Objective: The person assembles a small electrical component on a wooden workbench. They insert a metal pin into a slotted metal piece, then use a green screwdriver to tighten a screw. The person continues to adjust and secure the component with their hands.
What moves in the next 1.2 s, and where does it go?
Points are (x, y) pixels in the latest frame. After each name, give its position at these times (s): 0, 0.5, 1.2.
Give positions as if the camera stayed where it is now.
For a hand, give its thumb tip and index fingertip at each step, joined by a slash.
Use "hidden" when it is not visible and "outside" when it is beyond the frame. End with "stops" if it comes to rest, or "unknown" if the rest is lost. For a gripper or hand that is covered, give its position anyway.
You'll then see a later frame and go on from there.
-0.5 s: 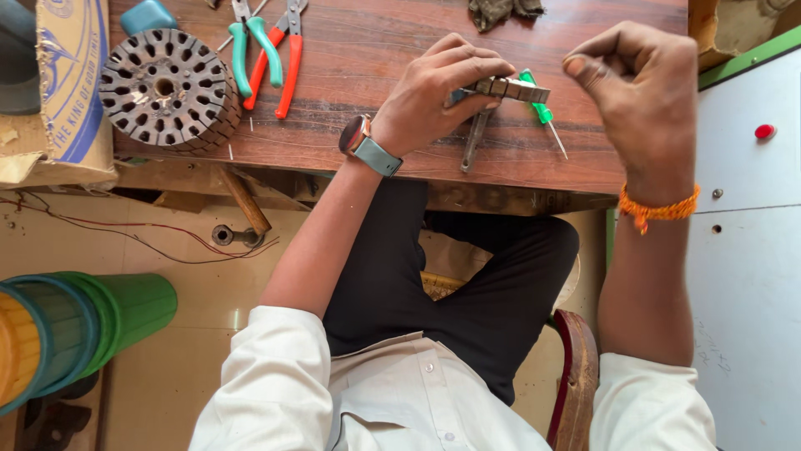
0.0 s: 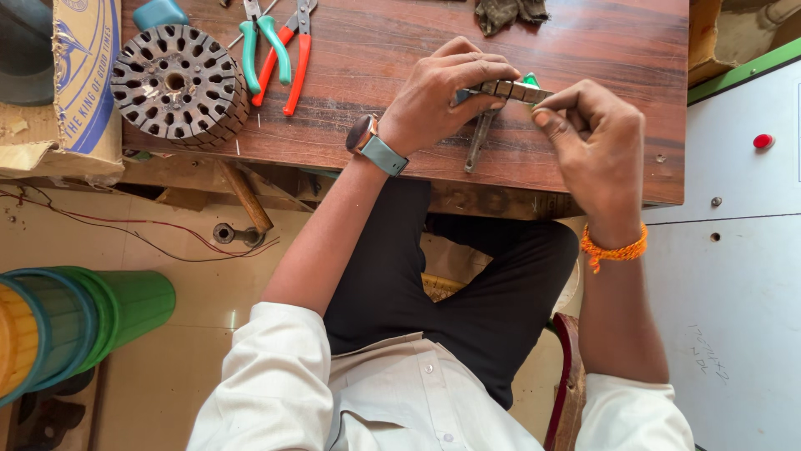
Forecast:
left hand: (502, 107)/(516, 71) (497, 107)/(513, 73) (481, 117)/(499, 78)
right hand: (537, 111)/(541, 114) (524, 125)/(527, 121) (493, 139)/(491, 132)

